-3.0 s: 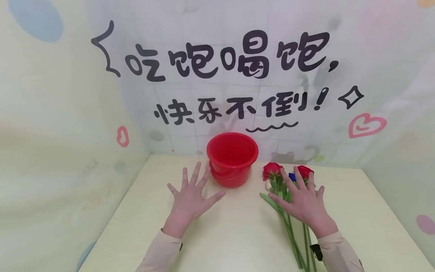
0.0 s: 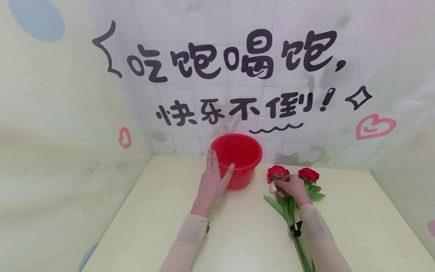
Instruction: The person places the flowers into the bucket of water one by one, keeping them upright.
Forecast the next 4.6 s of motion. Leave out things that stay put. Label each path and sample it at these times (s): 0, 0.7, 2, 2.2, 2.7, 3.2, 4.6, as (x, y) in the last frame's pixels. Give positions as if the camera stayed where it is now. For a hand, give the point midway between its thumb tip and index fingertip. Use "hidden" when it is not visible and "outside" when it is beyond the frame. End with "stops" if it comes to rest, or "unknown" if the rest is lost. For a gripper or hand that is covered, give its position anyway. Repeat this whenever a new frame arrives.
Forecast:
red rose with long stem: (281, 192) (284, 192) (284, 192) (283, 192) (286, 183) (292, 167) (329, 140)
right hand: (270, 183) (280, 178) (277, 182) (276, 182) (280, 171) (290, 156) (336, 133)

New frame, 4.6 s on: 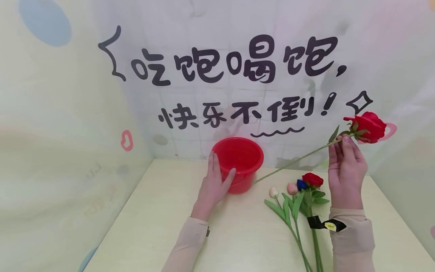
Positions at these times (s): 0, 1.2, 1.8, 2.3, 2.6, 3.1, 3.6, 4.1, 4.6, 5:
red rose with long stem: (331, 144) (314, 143) (299, 147) (287, 150) (282, 152) (274, 154) (271, 156) stops
right hand: (338, 136) (322, 139) (306, 141) (293, 146) (286, 147) (278, 149) (274, 151) stops

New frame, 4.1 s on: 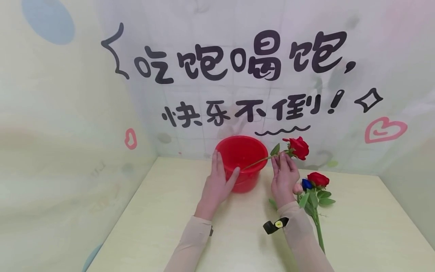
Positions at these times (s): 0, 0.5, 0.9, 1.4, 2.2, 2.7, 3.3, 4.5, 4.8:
right hand: (277, 152) (276, 152) (276, 152) (281, 153) (291, 160) (286, 171) (280, 187) (280, 195) (280, 194)

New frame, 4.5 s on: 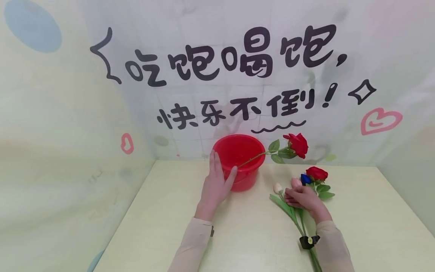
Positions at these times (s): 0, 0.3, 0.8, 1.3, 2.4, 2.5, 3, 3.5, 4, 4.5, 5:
white tulip with green leaves: (290, 212) (290, 212) (290, 212) (285, 207) (289, 214) (289, 213) (286, 211) (288, 209) (287, 203) (289, 201) (289, 200)
right hand: (279, 192) (279, 191) (276, 194) (274, 196) (274, 195) (274, 195) (274, 193) (276, 189) (278, 183) (281, 178) (287, 173)

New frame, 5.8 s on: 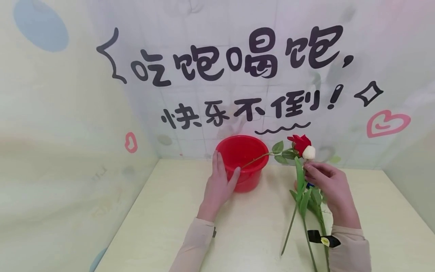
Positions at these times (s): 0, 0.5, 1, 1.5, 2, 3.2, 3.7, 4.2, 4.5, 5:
white tulip with green leaves: (301, 190) (306, 182) (306, 175) (310, 163) (314, 160) (284, 159) (278, 160) (272, 161) (270, 160) (267, 160)
right hand: (298, 165) (315, 156) (325, 151) (338, 151) (343, 152) (303, 151) (293, 152) (284, 152) (281, 152) (278, 153)

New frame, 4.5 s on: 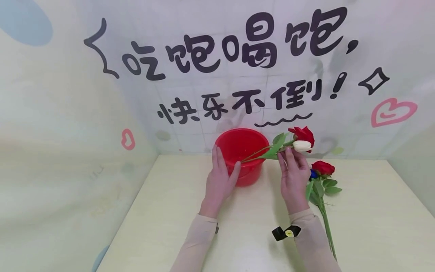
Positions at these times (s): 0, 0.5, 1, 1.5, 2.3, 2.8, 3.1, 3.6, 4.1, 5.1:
white tulip with green leaves: (271, 155) (267, 154) (264, 155) (262, 155) stops
right hand: (282, 147) (278, 147) (275, 149) (273, 149) (269, 150) (267, 151) (265, 156) (276, 161) (290, 166) (301, 185)

